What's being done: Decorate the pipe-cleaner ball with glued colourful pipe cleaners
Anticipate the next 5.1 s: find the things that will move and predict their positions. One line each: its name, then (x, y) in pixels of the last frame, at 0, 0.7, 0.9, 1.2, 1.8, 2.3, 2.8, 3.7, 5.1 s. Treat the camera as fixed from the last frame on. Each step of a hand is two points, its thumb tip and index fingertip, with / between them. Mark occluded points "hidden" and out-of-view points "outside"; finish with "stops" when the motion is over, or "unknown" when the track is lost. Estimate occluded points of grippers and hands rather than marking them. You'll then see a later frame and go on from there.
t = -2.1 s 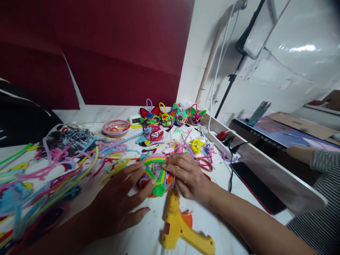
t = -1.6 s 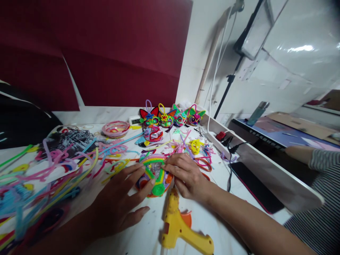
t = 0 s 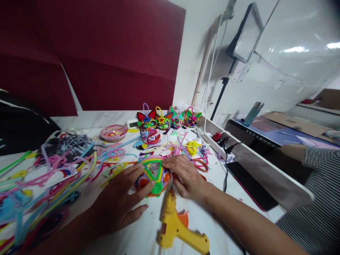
colourful pipe-cleaner ball: (153, 176) (155, 177) (155, 177) (156, 176) (158, 176) stops
left hand: (140, 199)/(151, 187) (143, 203)/(152, 190) (145, 205)/(155, 192) (142, 200)/(156, 189) (142, 202)/(156, 191) (143, 203)/(158, 191) (142, 202)/(160, 192) (144, 190)/(158, 180) (145, 184)/(158, 180)
right hand: (174, 176)/(161, 167) (157, 207)/(159, 164) (157, 200)/(158, 165) (164, 191)/(159, 164) (165, 191)/(163, 161) (161, 193)/(161, 162) (167, 188)/(162, 161) (172, 184)/(164, 153) (187, 230)/(179, 209)

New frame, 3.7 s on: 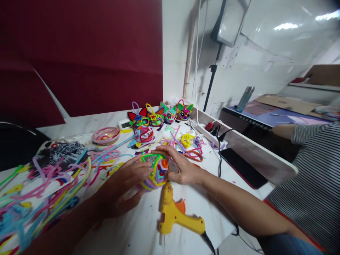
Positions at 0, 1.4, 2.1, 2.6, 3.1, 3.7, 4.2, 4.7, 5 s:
yellow hot glue gun: (174, 215) (174, 215) (181, 223) (176, 222) (172, 213) (171, 208) (171, 208) (172, 210) (173, 212)
right hand: (166, 178)/(155, 150) (182, 217)/(174, 200) (206, 245)/(185, 221) (195, 237)/(180, 214) (187, 228)/(176, 208) (180, 226)/(173, 204) (179, 227)/(173, 204) (180, 229)/(172, 204) (182, 231)/(173, 206)

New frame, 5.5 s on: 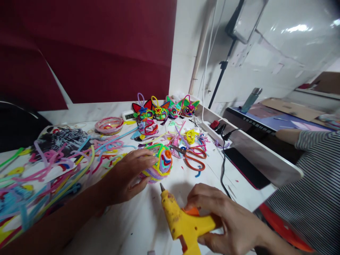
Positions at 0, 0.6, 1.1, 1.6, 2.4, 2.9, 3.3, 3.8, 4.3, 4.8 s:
yellow hot glue gun: (185, 225) (177, 224) stops
left hand: (146, 173)/(157, 162) (146, 174)/(159, 164) (145, 175)/(157, 166) (146, 175)/(156, 171) (146, 176)/(153, 170) (145, 176)/(154, 171) stops
right hand: (201, 243)/(187, 218) (181, 204)/(173, 192) (168, 167)/(158, 157) (168, 167)/(157, 160) (167, 167)/(158, 159) (166, 169)/(158, 160) (166, 171)/(157, 161) (165, 174)/(156, 163) (173, 169)/(158, 160) (174, 166)/(159, 157)

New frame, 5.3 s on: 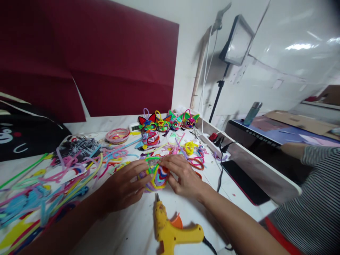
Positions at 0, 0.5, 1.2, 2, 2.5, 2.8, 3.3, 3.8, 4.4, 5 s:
colourful pipe-cleaner ball: (155, 174) (156, 175) (156, 176) (156, 176) (155, 177) (155, 177) (155, 177) (154, 178) (153, 179) (151, 180)
left hand: (139, 184)/(151, 180) (136, 184)/(149, 182) (142, 184)/(149, 183) (146, 177)/(149, 178) (148, 174)/(149, 175) (148, 174)/(149, 173) (147, 174)/(149, 172) (146, 172)/(152, 163) (147, 173)/(158, 167) (140, 173)/(161, 172)
right hand: (171, 176)/(157, 166) (171, 179)/(159, 170) (170, 181)/(161, 173) (166, 169)/(162, 170) (164, 165)/(162, 165) (166, 165)/(160, 162) (164, 165)/(158, 166) (163, 167)/(160, 170) (162, 173)/(155, 172) (161, 177)/(155, 173)

